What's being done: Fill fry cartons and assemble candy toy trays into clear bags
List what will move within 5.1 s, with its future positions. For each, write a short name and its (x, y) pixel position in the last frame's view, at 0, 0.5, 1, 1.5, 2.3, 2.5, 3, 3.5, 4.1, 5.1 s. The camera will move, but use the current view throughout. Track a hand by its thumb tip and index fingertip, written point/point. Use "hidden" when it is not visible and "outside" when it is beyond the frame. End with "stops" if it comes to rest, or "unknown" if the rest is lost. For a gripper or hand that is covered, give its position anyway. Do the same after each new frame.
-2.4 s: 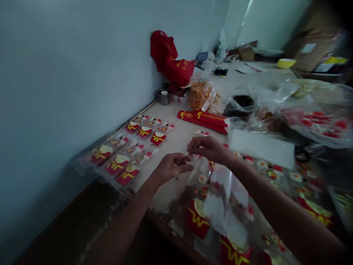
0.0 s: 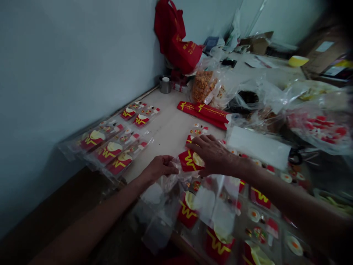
candy toy tray with red fry carton: (199, 160) (209, 174) (216, 185) (207, 184) (207, 186) (213, 181) (218, 185) (221, 184) (211, 175) (93, 138)
clear plastic bag: (160, 206) (162, 201) (162, 193) (156, 193) (165, 182) (182, 184) (204, 178) (212, 175) (209, 173) (91, 139)
left hand: (180, 172)/(178, 163) (184, 183)/(184, 174) (184, 182)/(184, 170) (184, 182)/(184, 174) (203, 174)/(209, 166) (203, 171)/(207, 160) (203, 179)/(203, 168) (214, 173)/(211, 172) (233, 203)/(234, 207) (162, 148)/(158, 141)
right hand: (200, 171)/(188, 147) (207, 187)/(197, 158) (213, 201)/(204, 169) (208, 201)/(196, 169) (199, 202)/(202, 169) (199, 187)/(213, 168) (223, 214)/(238, 193) (225, 216)/(244, 202) (244, 207)/(236, 208) (277, 161)/(274, 156)

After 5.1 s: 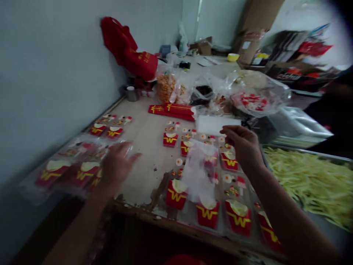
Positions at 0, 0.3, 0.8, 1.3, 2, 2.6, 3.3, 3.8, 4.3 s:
candy toy tray with red fry carton: (118, 127) (118, 127) (118, 127) (117, 129) (142, 113) (182, 135) (191, 156) (196, 159) (200, 162)
clear plastic bag: (197, 169) (196, 170) (168, 168) (132, 170) (145, 177) (163, 185) (162, 180) (177, 175) (190, 162)
left hand: (141, 151)/(136, 146) (199, 152)/(190, 152) (172, 142)/(172, 142) (134, 165)/(130, 168) (145, 155)/(140, 162) (170, 160)/(163, 162) (174, 157)/(174, 155) (183, 161)/(183, 150) (184, 155)/(185, 154)
right hand: (223, 131)/(222, 129) (226, 143)/(223, 142) (170, 136)/(169, 138) (124, 132)/(105, 127) (140, 127)/(129, 107) (183, 144)/(168, 122) (191, 168)/(177, 148) (185, 168)/(189, 149) (204, 184)/(211, 166)

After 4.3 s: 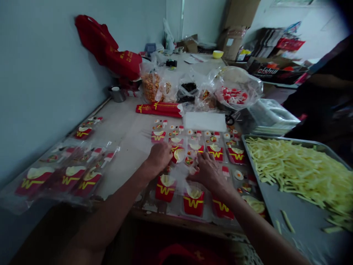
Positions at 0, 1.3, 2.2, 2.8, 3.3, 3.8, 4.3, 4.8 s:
candy toy tray with red fry carton: (186, 157) (182, 160) (158, 156) (122, 178) stops
candy toy tray with red fry carton: (87, 129) (87, 129) (87, 129) (87, 129) (87, 129) (85, 132) (120, 114) (196, 138)
clear plastic bag: (175, 158) (174, 158) (157, 156) (121, 178) stops
clear plastic bag: hidden hidden hidden (183, 171) (163, 166) (121, 168) (111, 181) (134, 190)
left hand: (169, 152)/(171, 151) (180, 155)/(180, 157) (181, 168)/(182, 163) (175, 155)/(167, 150) (157, 151)/(159, 152) (113, 173)/(112, 177) (104, 155)/(111, 156) (155, 160)/(149, 160)
right hand: (190, 177)/(196, 159) (187, 178)/(194, 159) (182, 161)/(183, 165) (190, 111)/(191, 115) (131, 121)/(131, 120) (95, 135)/(73, 133) (118, 126)/(117, 110) (191, 155)/(188, 122)

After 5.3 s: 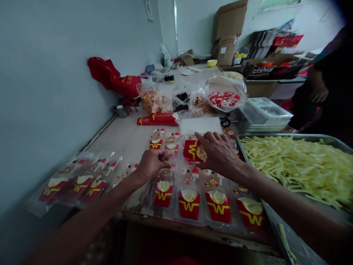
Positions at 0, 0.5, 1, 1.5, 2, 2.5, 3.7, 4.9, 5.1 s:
candy toy tray with red fry carton: (202, 152) (200, 154) (193, 158) (193, 166) (185, 169) (190, 169) (171, 164) (112, 173) (112, 173)
clear plastic bag: (160, 177) (161, 178) (157, 177) (155, 177) (160, 171) (179, 171) (170, 164) (111, 175) (111, 175)
left hand: (171, 166)/(166, 162) (167, 166)/(166, 163) (169, 162)/(171, 153) (172, 157)/(172, 149) (170, 162)/(176, 159) (176, 170)/(179, 155) (192, 179)/(197, 183) (169, 154)/(162, 156) (168, 150)/(162, 153)
right hand: (196, 162)/(197, 134) (196, 164)/(195, 137) (190, 168)/(183, 144) (191, 177)/(183, 152) (181, 182)/(175, 154) (192, 188)/(197, 166) (191, 175)/(195, 178) (197, 176)/(197, 177) (197, 165)/(197, 163)

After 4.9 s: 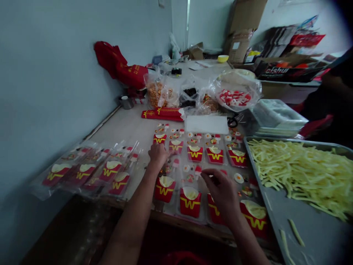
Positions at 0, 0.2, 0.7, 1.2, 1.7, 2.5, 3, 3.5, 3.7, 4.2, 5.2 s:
candy toy tray with red fry carton: (161, 135) (161, 135) (161, 135) (160, 136) (156, 122) (205, 144) (216, 160) (213, 166) (210, 165) (197, 163) (192, 157)
clear plastic bag: (172, 163) (173, 161) (144, 180) (147, 169) (146, 176) (171, 188) (174, 178) (172, 176) (174, 170) (181, 163) (189, 156)
left hand: (173, 150)/(165, 151) (172, 146)/(166, 148) (150, 160)/(152, 162) (148, 158)/(143, 165) (152, 157)/(149, 161) (187, 163)/(180, 159) (190, 159)/(184, 160) (188, 158)/(183, 158) (189, 160)/(188, 158) (188, 149)/(191, 145) (199, 166)/(198, 170)
right hand: (202, 175)/(202, 175) (203, 163)/(203, 161) (150, 145)/(151, 150) (168, 138)/(150, 134) (161, 131)/(145, 115) (206, 156)/(193, 128) (217, 174)/(203, 149) (211, 181)/(201, 154) (209, 179)/(198, 152) (186, 175)/(200, 152) (196, 178)/(206, 161)

